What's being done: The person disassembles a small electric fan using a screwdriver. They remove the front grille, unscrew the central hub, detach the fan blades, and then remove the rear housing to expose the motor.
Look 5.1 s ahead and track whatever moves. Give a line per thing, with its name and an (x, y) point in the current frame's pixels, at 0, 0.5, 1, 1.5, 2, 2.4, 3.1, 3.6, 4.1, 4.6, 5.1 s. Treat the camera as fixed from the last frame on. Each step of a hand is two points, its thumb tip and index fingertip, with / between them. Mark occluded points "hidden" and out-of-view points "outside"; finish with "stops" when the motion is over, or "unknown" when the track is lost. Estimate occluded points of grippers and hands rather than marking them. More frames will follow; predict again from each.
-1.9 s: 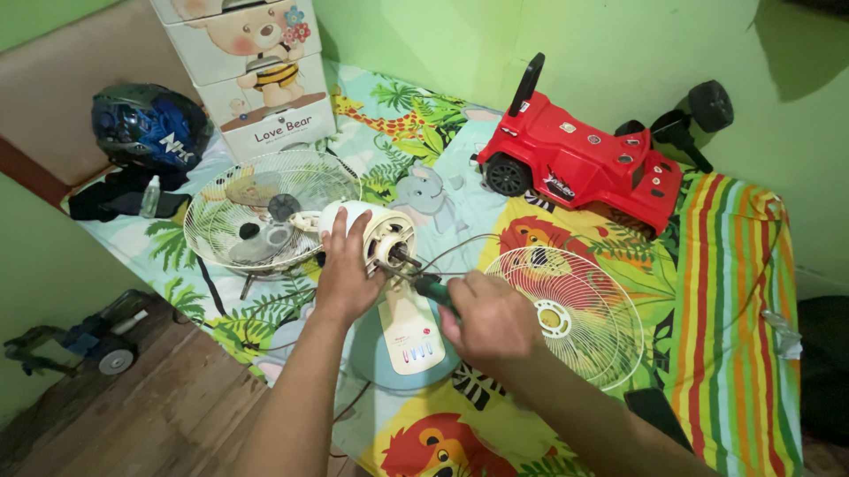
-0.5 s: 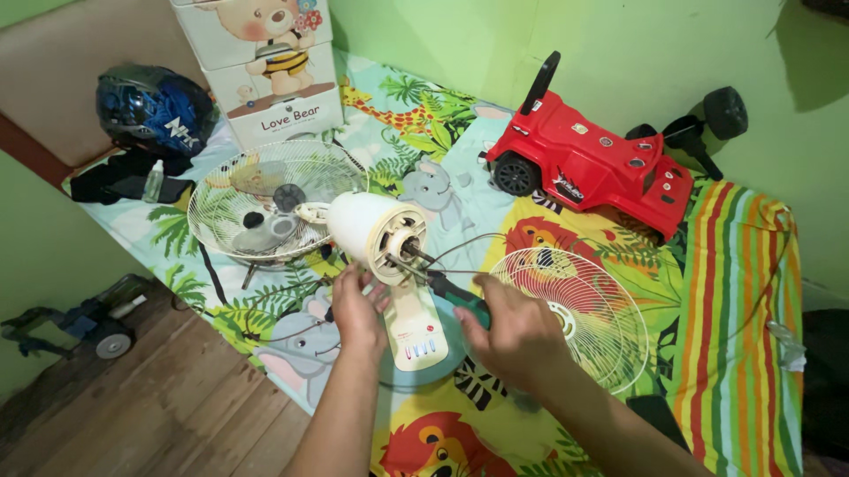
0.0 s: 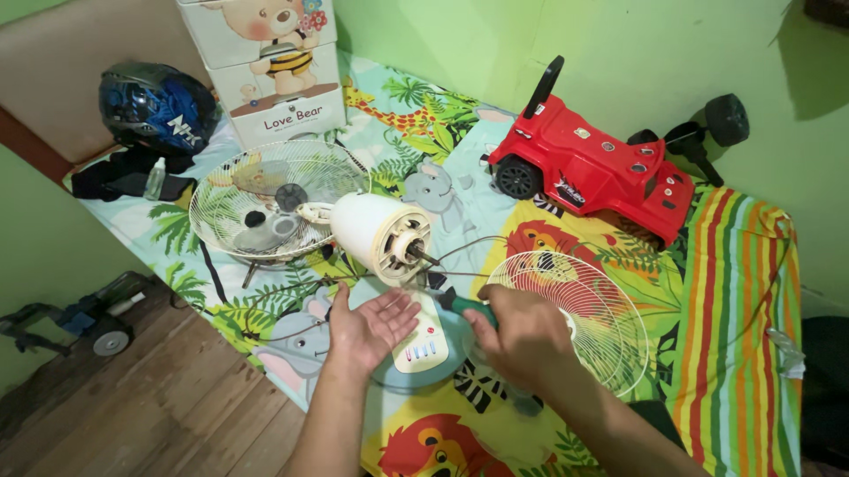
left hand: (342, 281)/(401, 291) (412, 282)/(421, 277) (413, 276)/(420, 276) (407, 268)/(414, 274) (407, 266)/(413, 271) (400, 266)/(412, 264) (400, 265)/(410, 263) (402, 268)/(412, 264) (401, 267)/(410, 261) stops
right hand: (469, 314)/(482, 297) (493, 324)/(487, 327) (485, 322)/(477, 339) (483, 316)/(483, 346) (486, 307)/(485, 335) (469, 334)/(478, 300) (462, 327)/(471, 303) (467, 329)/(471, 302) (465, 335)/(463, 308) (460, 325)/(454, 313) (469, 311)/(458, 322)

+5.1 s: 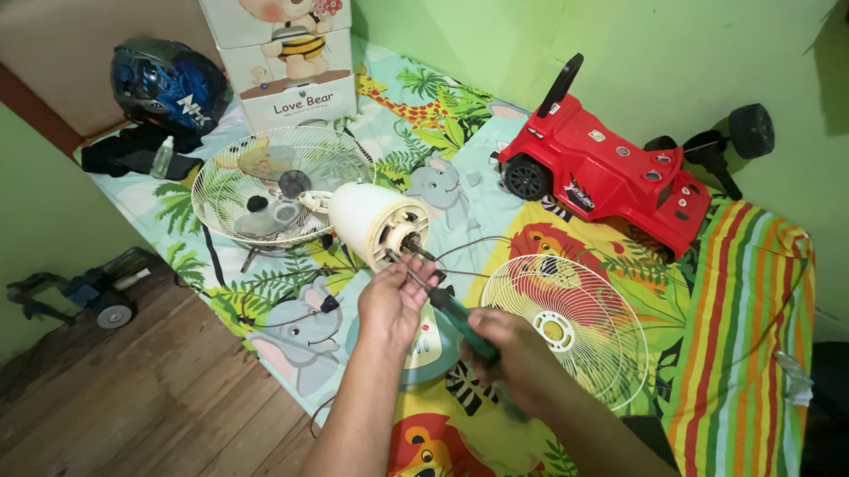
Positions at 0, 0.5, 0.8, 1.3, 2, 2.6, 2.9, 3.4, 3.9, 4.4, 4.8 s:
left hand: (399, 267)/(408, 260) (399, 268)/(407, 258) (398, 260)/(407, 258) (385, 255)/(394, 261) (386, 254)/(392, 262) (385, 253)/(391, 263) (387, 252)/(394, 257) (386, 258)/(397, 260) (386, 253)/(393, 259) (389, 250)/(393, 261) (382, 248)/(397, 258)
right hand: (470, 317)/(458, 327) (476, 321)/(462, 325) (466, 342)/(467, 295) (470, 346)/(461, 303) (472, 349)/(466, 308) (475, 354)/(468, 313) (474, 354)/(470, 312) stops

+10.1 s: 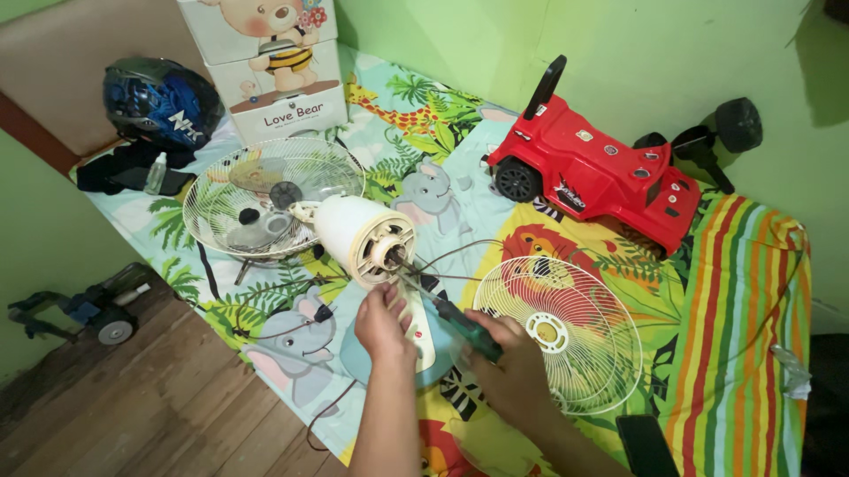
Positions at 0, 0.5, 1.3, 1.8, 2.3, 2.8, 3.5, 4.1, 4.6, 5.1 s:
green-handled screwdriver: (447, 310) (532, 300) (468, 398) (443, 388) (447, 380) (448, 378) (464, 329) (454, 271) (448, 249) (440, 268)
small white fan grille with open hub: (547, 331) (547, 331) (547, 331) (577, 310) (607, 275) (573, 278) (629, 265) (673, 304) (646, 334) (619, 329)
translucent fan blade: hidden (504, 396) (504, 396) (504, 396) (504, 396) (504, 396) (497, 349) (478, 268) (470, 245) (452, 264)
left hand: (379, 289)/(387, 284) (401, 320)/(407, 317) (474, 386)/(474, 382) (451, 391)/(448, 393) (462, 381)/(450, 378) (463, 385)/(458, 373) (476, 336)/(474, 316) (473, 277)/(457, 249) (466, 258)/(443, 228) (457, 271)/(436, 245)
right hand: (464, 350)/(467, 311) (543, 334)/(549, 306) (587, 405)/(609, 409) (628, 378)/(625, 374) (688, 354)/(688, 339) (669, 343)/(667, 318) (721, 335)/(721, 313) (738, 384)/(739, 376) (693, 403)/(686, 401) (521, 380)/(525, 365)

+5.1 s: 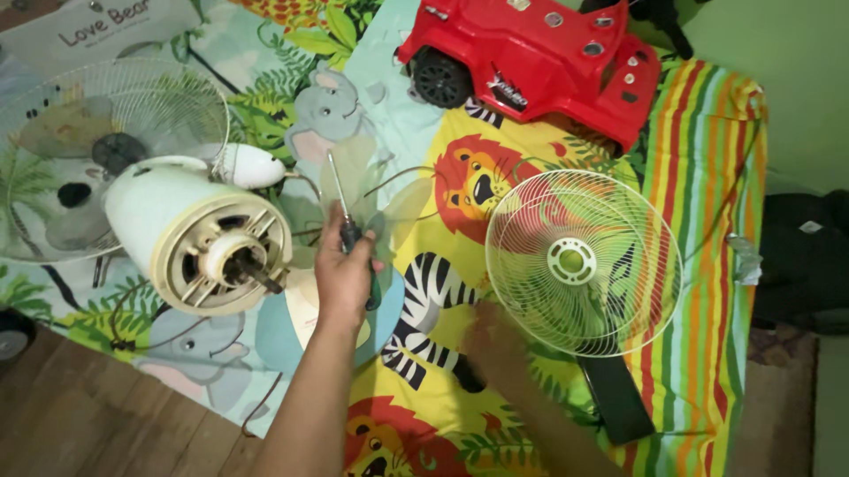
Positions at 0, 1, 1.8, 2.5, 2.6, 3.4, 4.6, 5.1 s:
green-handled screwdriver: (350, 233) (343, 262) (347, 268) (482, 258) (515, 260) (463, 348) (499, 291) (505, 297)
translucent fan blade: (367, 223) (366, 245) (392, 258) (533, 241) (563, 254) (583, 261) stops
white plastic ring nut: (516, 364) (516, 364) (516, 364) (516, 364) (516, 364) (506, 368) (539, 264) (539, 264)
black blade cap: (470, 378) (470, 378) (470, 378) hidden hidden (477, 378) (543, 290) (543, 290)
left hand: (372, 235)/(341, 203) (366, 270)/(336, 241) (367, 269)/(349, 242) (485, 256)/(484, 250) (519, 257)/(517, 246) (478, 365)/(462, 355) (514, 294)/(505, 286) (516, 309)/(496, 290)
right hand: (473, 335)/(475, 319) (431, 256)/(432, 250) (491, 272)/(488, 281) (569, 377)/(570, 394) (567, 386)/(571, 404) (507, 366)/(516, 375) (573, 338)/(589, 325) (586, 341)/(579, 353)

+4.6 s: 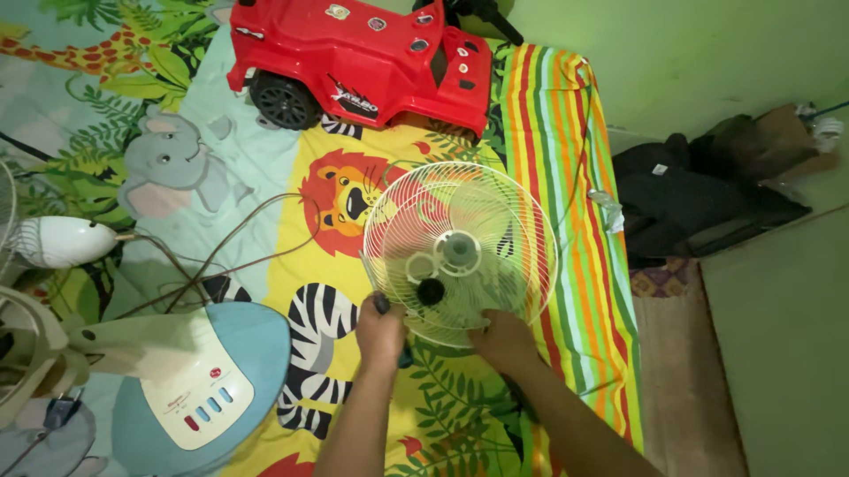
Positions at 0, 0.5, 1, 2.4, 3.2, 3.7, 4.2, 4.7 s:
green-handled screwdriver: (382, 306) (387, 311) hidden (391, 377) (393, 387) hidden hidden hidden
round cream motor cover: (20, 355) (20, 355) (20, 355) (20, 355) (20, 355) (20, 355) (6, 318) (281, 292)
left hand: (401, 303)/(392, 298) (404, 319)/(382, 306) (410, 341)/(390, 322) (394, 391)/(382, 356) (354, 428)/(325, 394) outside outside outside
right hand: (472, 329)/(485, 311) (484, 327)/(480, 342) (482, 326)/(476, 336) (443, 341)/(420, 351) (446, 338)/(429, 347) outside/(17, 293) outside (227, 354)/(269, 257)

